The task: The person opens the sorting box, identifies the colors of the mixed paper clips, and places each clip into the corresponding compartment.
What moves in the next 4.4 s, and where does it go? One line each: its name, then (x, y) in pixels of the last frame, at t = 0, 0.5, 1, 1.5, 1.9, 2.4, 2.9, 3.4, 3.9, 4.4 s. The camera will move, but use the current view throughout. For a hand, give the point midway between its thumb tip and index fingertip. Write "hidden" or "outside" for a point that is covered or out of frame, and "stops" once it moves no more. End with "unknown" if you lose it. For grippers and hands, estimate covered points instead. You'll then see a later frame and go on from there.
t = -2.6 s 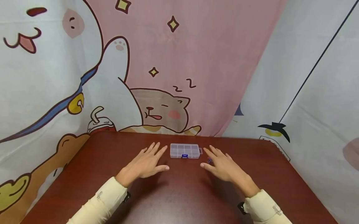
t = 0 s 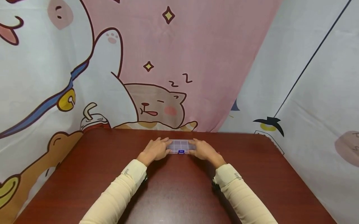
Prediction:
clear plastic sorting box with blue latch: (181, 147) (176, 147) (171, 147) stops
left hand: (175, 146) (171, 146) (165, 148) stops
right hand: (191, 147) (186, 147) (181, 148) (180, 148) (180, 146) (180, 146) (179, 147) (174, 149) stops

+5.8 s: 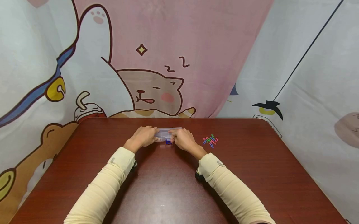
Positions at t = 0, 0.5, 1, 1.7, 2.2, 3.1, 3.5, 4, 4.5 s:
right hand: (178, 141) (178, 140) (175, 138) (176, 134) (177, 135) (178, 137) (178, 136) (179, 135) (178, 133)

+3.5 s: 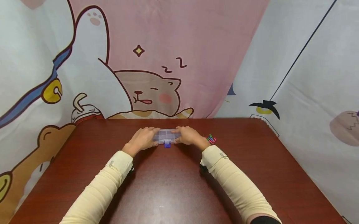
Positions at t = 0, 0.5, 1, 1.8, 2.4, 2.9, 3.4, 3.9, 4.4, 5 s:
right hand: (176, 137) (177, 136) (176, 133) (176, 127) (176, 124) (180, 117) (180, 116) (182, 114) (193, 109) (211, 113)

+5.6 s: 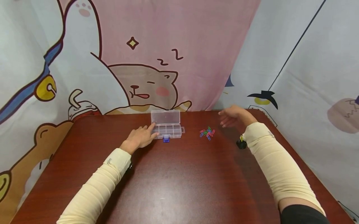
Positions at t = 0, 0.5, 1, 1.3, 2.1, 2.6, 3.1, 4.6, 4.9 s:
pinkish-red paper clip: (213, 132) (213, 132) (213, 132) (213, 132) (214, 132) hidden hidden (181, 125) (179, 125)
right hand: (224, 117) (224, 127) (218, 131) (217, 131) (219, 133) (220, 132) (221, 132) (183, 122) (182, 122)

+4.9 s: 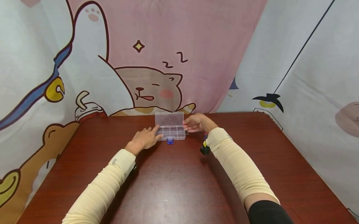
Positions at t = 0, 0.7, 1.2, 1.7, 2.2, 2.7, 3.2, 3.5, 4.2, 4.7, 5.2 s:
right hand: (186, 124) (188, 124) (190, 124) (202, 117) (222, 123) (225, 127) (221, 130) (218, 130) (218, 132) (219, 132) (213, 126)

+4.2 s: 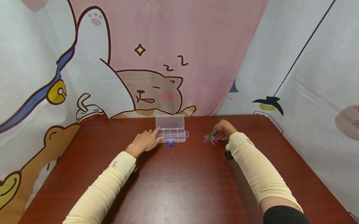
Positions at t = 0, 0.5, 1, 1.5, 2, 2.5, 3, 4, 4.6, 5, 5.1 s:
green paper clip: (213, 134) (213, 133) (210, 130) (188, 131) (185, 135) (182, 137) stops
right hand: (218, 135) (219, 134) (214, 129) (193, 130) (187, 134) (188, 133) (194, 129) (223, 131) (222, 132) (220, 135) (219, 135)

